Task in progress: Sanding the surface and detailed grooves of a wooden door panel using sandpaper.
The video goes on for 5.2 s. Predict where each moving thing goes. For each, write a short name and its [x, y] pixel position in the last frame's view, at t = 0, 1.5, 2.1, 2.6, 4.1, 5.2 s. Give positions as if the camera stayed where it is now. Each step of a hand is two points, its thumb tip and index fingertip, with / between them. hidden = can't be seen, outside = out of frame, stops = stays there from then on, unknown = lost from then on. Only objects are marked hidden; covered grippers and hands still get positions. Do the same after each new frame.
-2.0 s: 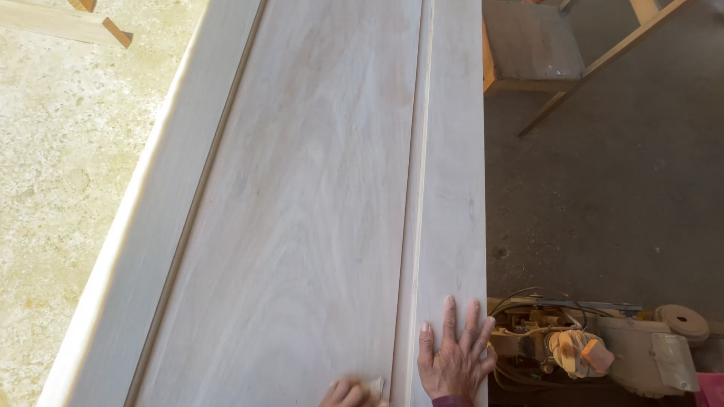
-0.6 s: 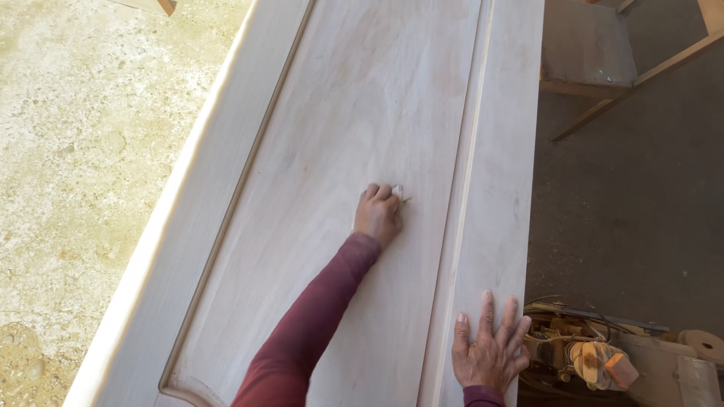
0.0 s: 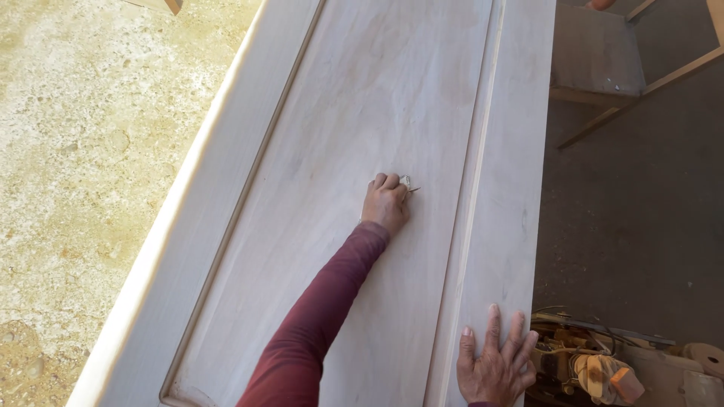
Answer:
worn piece of sandpaper: [404, 184] [357, 265] [347, 245] [333, 300] [328, 238] [295, 211]
left hand: [403, 196]/[403, 198] [356, 275]/[362, 269] [347, 259]/[352, 255] [331, 316]/[338, 302] [330, 256]/[334, 247] [300, 225]/[299, 222]
right hand: [465, 330]/[496, 310] [470, 333]/[500, 314] [473, 329]/[502, 310] [473, 330]/[505, 311] [493, 341]/[495, 330] [493, 328]/[494, 318]

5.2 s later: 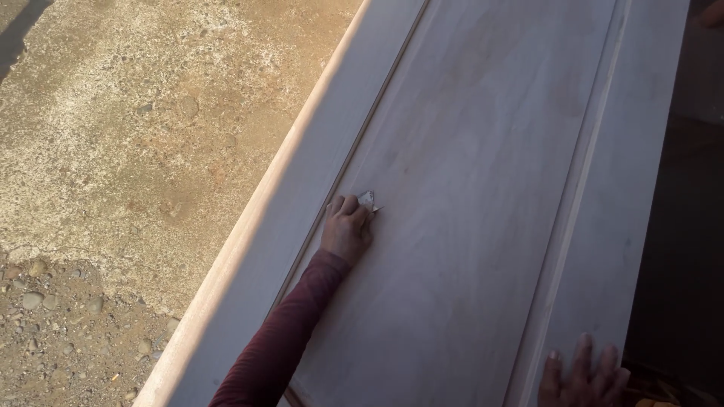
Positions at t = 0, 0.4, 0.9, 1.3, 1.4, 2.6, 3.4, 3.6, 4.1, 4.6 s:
worn piece of sandpaper: [366, 202] [372, 178] [363, 205] [319, 299] [329, 272] [390, 222] [427, 236] [420, 324] [455, 375] [476, 360]
left hand: [369, 217]/[368, 214] [375, 190]/[373, 191] [367, 216]/[366, 216] [324, 306]/[328, 296] [330, 289]/[333, 279] [390, 236]/[391, 234] [424, 251]/[425, 253] [411, 345]/[423, 334] [446, 381]/[461, 370] [471, 382]/[478, 371]
right hand: [548, 361]/[554, 352] [548, 360]/[559, 351] [555, 355]/[585, 344] [544, 363]/[555, 355] [547, 363]/[553, 353] [545, 346]/[582, 334] [545, 341]/[581, 326] [542, 338]/[580, 322] [539, 337]/[579, 322] [547, 359]/[582, 340]

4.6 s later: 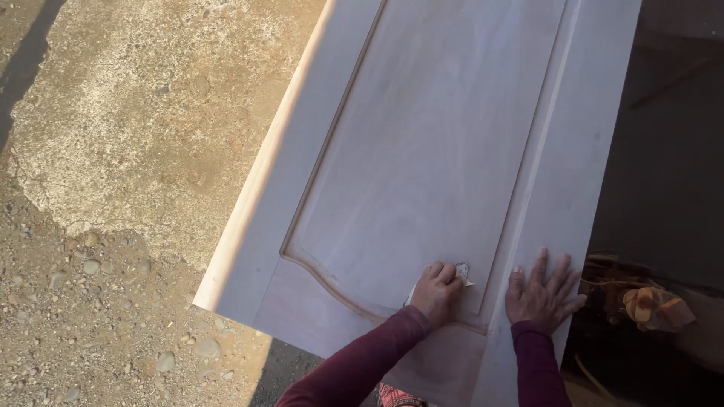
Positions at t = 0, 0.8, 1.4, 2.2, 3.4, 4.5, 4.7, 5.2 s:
worn piece of sandpaper: [458, 276] [302, 343] [293, 352] [341, 362] [371, 357] [334, 330] [282, 298] [291, 308]
left hand: [456, 294]/[461, 283] [335, 362]/[344, 339] [325, 370]/[334, 352] [357, 394]/[375, 377] [432, 374]/[413, 367] [399, 343]/[382, 341] [346, 301]/[328, 302] [350, 312]/[333, 312]
right hand: [518, 269]/[546, 251] [461, 398]/[490, 373] [484, 405]/[524, 388] outside/[524, 393] [506, 400]/[556, 404] [530, 390]/[557, 406] [538, 397]/[560, 406] [536, 380]/[556, 391]

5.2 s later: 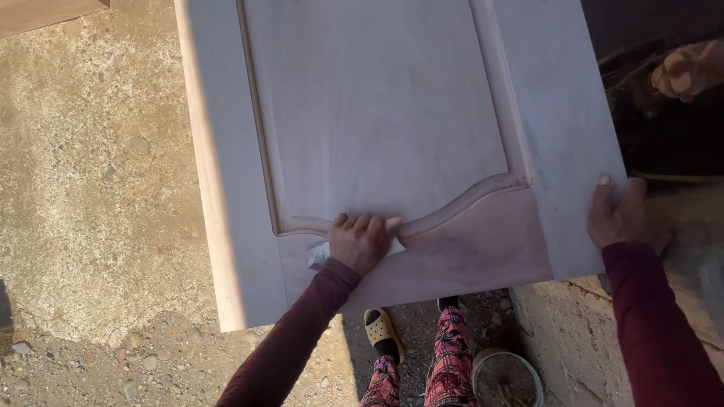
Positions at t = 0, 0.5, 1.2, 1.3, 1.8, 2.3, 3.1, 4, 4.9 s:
worn piece of sandpaper: [334, 252] [431, 213] [441, 216] [380, 251] [416, 243] [456, 233] [254, 335] [485, 272] [357, 316]
left hand: [391, 224]/[375, 233] [500, 171]/[482, 188] [513, 180]/[497, 187] [438, 214]/[424, 222] [479, 215]/[465, 217] [525, 210]/[509, 208] [312, 283]/[302, 296] [565, 246]/[544, 255] [426, 272]/[413, 290]
right hand: [602, 180]/[625, 181] [600, 179]/[618, 192] [597, 174]/[605, 184] [600, 176]/[605, 192] [607, 174]/[609, 182] [606, 172]/[604, 184] [612, 168]/[613, 175] [616, 168]/[615, 180] [612, 174]/[611, 182]

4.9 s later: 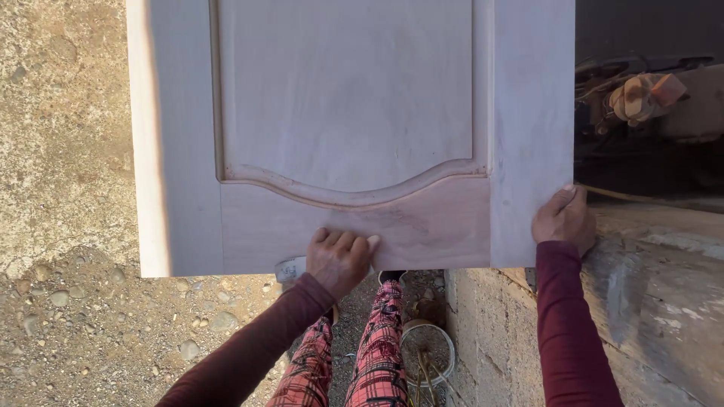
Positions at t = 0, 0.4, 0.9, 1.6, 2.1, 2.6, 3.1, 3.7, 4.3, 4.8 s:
worn piece of sandpaper: [296, 269] [381, 250] [429, 245] [361, 240] [410, 194] [366, 180] [335, 193] [368, 179] [391, 188] [332, 204]
left hand: [375, 241]/[359, 255] [457, 242]/[444, 235] [499, 242]/[483, 240] [433, 231]/[426, 222] [481, 180]/[471, 181] [446, 167]/[431, 160] [412, 170]/[401, 177] [446, 167]/[441, 150] [461, 174]/[455, 170] [406, 195]/[407, 176]
right hand: [569, 184]/[565, 194] [575, 181]/[566, 194] [571, 184]/[564, 197] [573, 182]/[563, 195] [562, 182]/[560, 192] [564, 173]/[559, 186] [565, 173]/[561, 182] [563, 173]/[552, 186] [570, 170]/[561, 182] [567, 170]/[557, 183]

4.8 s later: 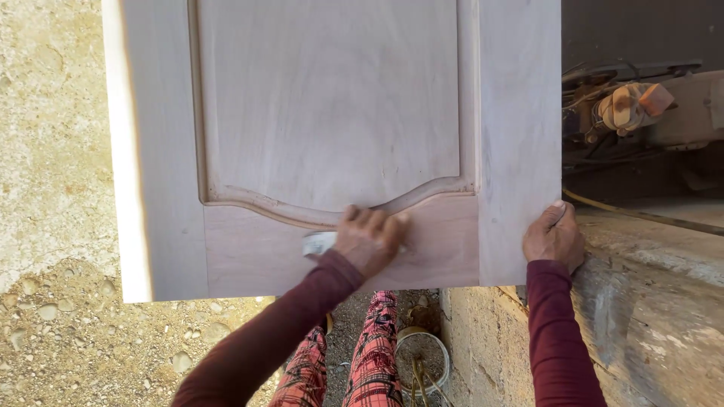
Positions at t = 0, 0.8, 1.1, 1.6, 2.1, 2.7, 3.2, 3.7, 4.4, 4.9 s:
worn piece of sandpaper: [324, 243] [412, 237] [296, 275] [317, 278] [300, 283] [246, 266] [267, 282] [317, 249] [337, 273] [414, 235]
left hand: [398, 230]/[399, 211] [481, 234]/[474, 226] [376, 257]/[372, 254] [403, 263]/[397, 257] [374, 263]/[375, 248] [231, 226]/[244, 243] [280, 235]/[300, 247] [308, 216]/[309, 235] [283, 156]/[298, 142] [343, 76]/[351, 62]
right hand: [559, 201]/[549, 210] [561, 203]/[556, 208] [560, 200]/[557, 206] [562, 199]/[555, 208] [557, 216]/[590, 201] [312, 283]/[344, 243] [279, 278]/[272, 265] [321, 240]/[320, 228] [322, 264]/[371, 290] [408, 232]/[445, 253]

